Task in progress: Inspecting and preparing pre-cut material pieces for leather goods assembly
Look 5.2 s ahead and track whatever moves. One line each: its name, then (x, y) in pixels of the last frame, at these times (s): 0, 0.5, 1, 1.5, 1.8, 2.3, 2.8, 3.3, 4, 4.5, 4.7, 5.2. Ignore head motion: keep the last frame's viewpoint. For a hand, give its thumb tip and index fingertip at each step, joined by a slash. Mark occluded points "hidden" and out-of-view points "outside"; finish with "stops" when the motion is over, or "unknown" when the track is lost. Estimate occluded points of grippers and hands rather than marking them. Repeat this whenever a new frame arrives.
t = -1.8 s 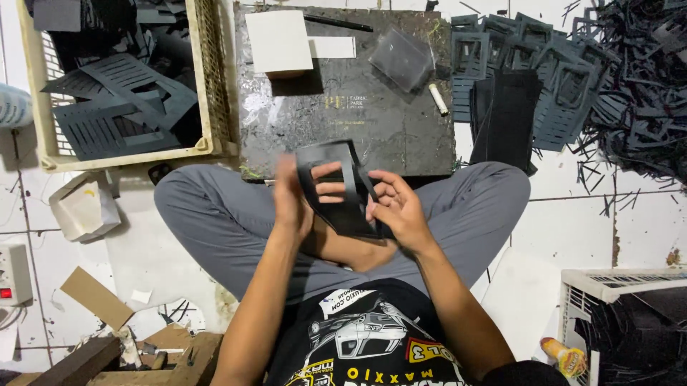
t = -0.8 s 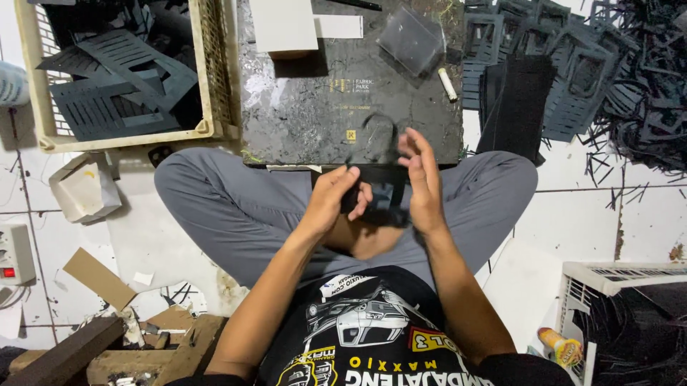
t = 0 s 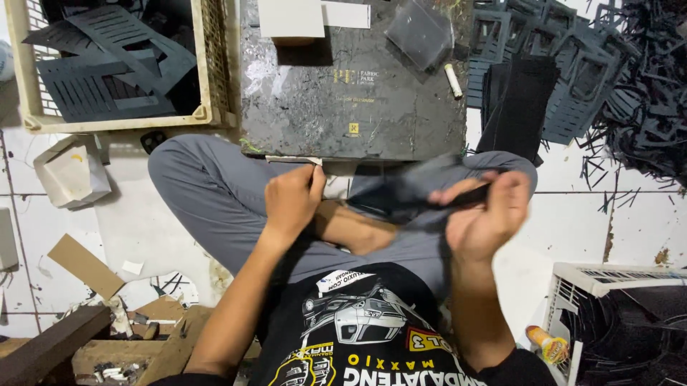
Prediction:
black slotted leather panel with window cutout: (413, 195) (434, 186) (351, 173) (305, 137) (355, 175) (353, 176) (352, 172) (355, 174) (349, 167) stops
left hand: (319, 169)/(311, 190) (345, 192)/(331, 182) (349, 159)/(347, 164) (295, 140)/(295, 154) (334, 165)/(348, 168) (340, 164)/(347, 173) (340, 161)/(349, 169) (346, 166)/(347, 158) (346, 169)/(340, 160) (343, 169)/(337, 162) (352, 175)/(349, 168) (345, 175)/(344, 167)
right hand: (520, 178)/(496, 179) (515, 153)/(494, 149) (401, 145)/(376, 130) (393, 179)/(372, 173) (369, 179)/(364, 168) (363, 168)/(376, 147) (395, 165)/(385, 171) (369, 178)/(371, 164) (354, 188)/(358, 172) (349, 186)/(356, 170) (356, 184)/(359, 167) (360, 182)/(358, 177)

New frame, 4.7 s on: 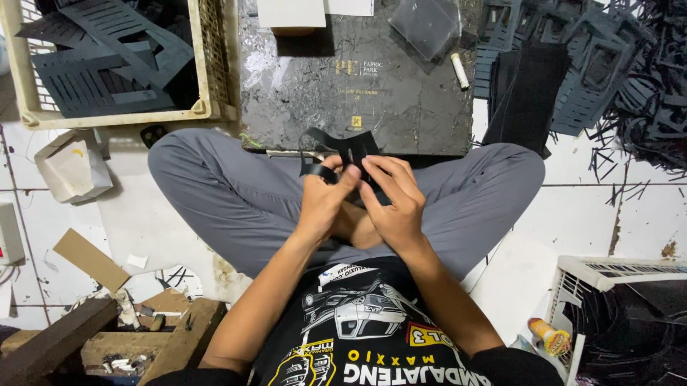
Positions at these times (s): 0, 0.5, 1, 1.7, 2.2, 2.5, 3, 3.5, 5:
black slotted leather panel with window cutout: (350, 159) (350, 162) (359, 178) (358, 179) (356, 176) (355, 175) (355, 174) (357, 175) (354, 169)
left hand: (355, 169)/(352, 162) (348, 169)/(347, 161) (356, 177)/(355, 177) (357, 176)/(360, 177) (362, 172)/(358, 173) (364, 176)/(360, 178) (356, 172)/(351, 162) (376, 176)/(354, 163) (362, 170)/(354, 174)
right hand: (359, 178)/(362, 161) (363, 177)/(361, 172) (360, 190)/(369, 171) (365, 181)/(367, 179) (366, 180)/(368, 175) (369, 178)/(371, 174) (366, 178)/(367, 171) (369, 178)/(371, 174) (367, 166)/(369, 161)

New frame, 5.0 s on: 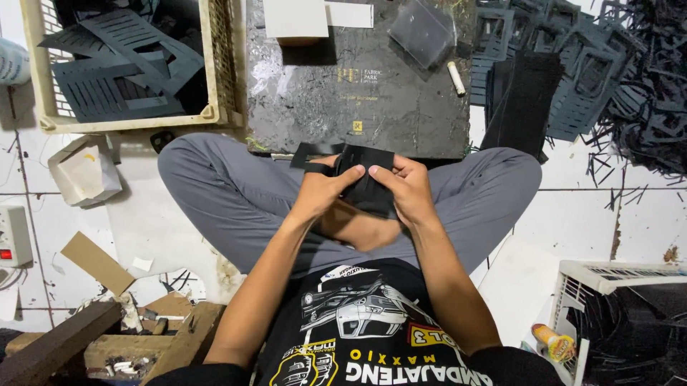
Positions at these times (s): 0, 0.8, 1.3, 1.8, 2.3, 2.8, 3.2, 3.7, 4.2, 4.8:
left hand: (363, 172)/(357, 176) (365, 173)/(361, 173) (364, 171)/(356, 177) (351, 163)/(348, 155) (363, 175)/(363, 168) (367, 179)/(365, 180) (355, 169)/(357, 165) (366, 178)/(366, 144) (354, 164)/(343, 148) (350, 168)/(354, 174)
right hand: (369, 168)/(371, 164) (374, 167)/(372, 167) (367, 177)/(369, 179) (382, 167)/(380, 181) (365, 176)/(370, 163) (369, 178)/(371, 177) (370, 175)/(369, 175) (373, 172)/(362, 172) (382, 172)/(380, 162) (366, 178)/(367, 173)

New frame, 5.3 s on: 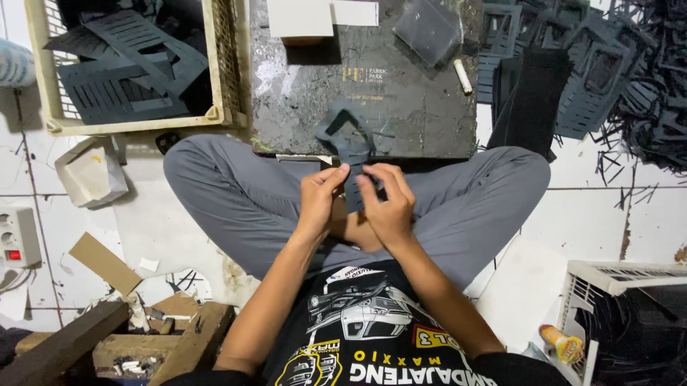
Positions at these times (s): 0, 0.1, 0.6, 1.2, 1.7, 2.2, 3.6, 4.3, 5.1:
black slotted leather panel with window cutout: (352, 159) (355, 165) (340, 141) (335, 137) (320, 145) (337, 155) (275, 159) (293, 119) (307, 119)
left hand: (345, 169)/(350, 174) (344, 167)/(349, 170) (324, 158)/(326, 153) (321, 160)/(320, 151) (291, 145)/(297, 136) (312, 157)/(314, 151) (220, 160)/(221, 142) (257, 121)/(235, 97) (367, 156)/(372, 128)
right hand: (358, 176)/(364, 169) (372, 169)/(373, 169) (382, 173)/(384, 168) (397, 161)/(387, 163) (375, 157)/(378, 126) (384, 168)/(369, 159) (309, 164)/(303, 162) (338, 155)/(339, 136) (474, 166)/(473, 158)

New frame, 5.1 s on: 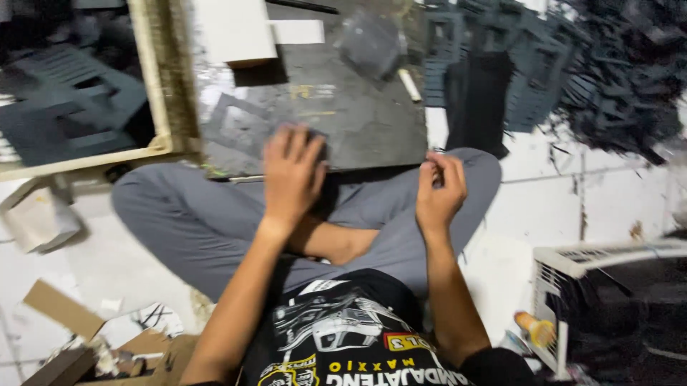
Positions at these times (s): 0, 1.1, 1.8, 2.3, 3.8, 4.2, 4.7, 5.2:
black slotted leather panel with window cutout: (261, 134) (330, 111) stops
black slotted leather panel with window cutout: (479, 105) (487, 99) (418, 181) (325, 208) (322, 205) (332, 200) (320, 165) (247, 143)
left hand: (324, 164)/(324, 137) (445, 140)/(458, 135) (382, 145)/(377, 116) (298, 165)/(308, 169) (308, 170)/(327, 171) (301, 164)/(245, 134) (318, 162)/(313, 154) (216, 127)/(223, 134)
right hand: (426, 163)/(424, 156) (485, 120)/(493, 119) (445, 178)/(428, 189) (364, 183)/(355, 222) (316, 197)/(314, 197) (349, 182)/(341, 184) (361, 142)/(331, 141) (350, 200)/(336, 191)

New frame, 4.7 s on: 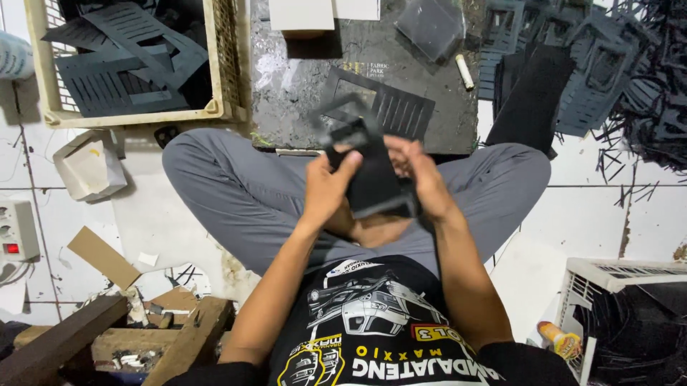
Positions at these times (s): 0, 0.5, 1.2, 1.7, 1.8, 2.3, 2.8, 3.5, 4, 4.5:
black slotted leather panel with window cutout: (367, 161) (300, 131) (363, 158) (358, 158) (361, 173) (367, 174) (363, 174) (356, 169) (358, 166) (354, 163)
left hand: (362, 157)/(358, 149) (274, 112)/(278, 119) (349, 165)/(352, 173) (365, 175)/(362, 169) (351, 165)/(350, 161) (368, 175)/(363, 174) (352, 165)/(347, 168) (343, 161)/(345, 161) (362, 170)/(357, 166) (350, 164)/(348, 169)
right hand: (413, 143)/(379, 138) (388, 199)/(375, 189) (374, 172)/(373, 165) (374, 172)/(372, 171) (370, 174)/(369, 171) (380, 170)/(379, 173) (372, 173)/(371, 174) (366, 174)/(366, 168) (373, 171)/(374, 168) (372, 171)/(372, 169)

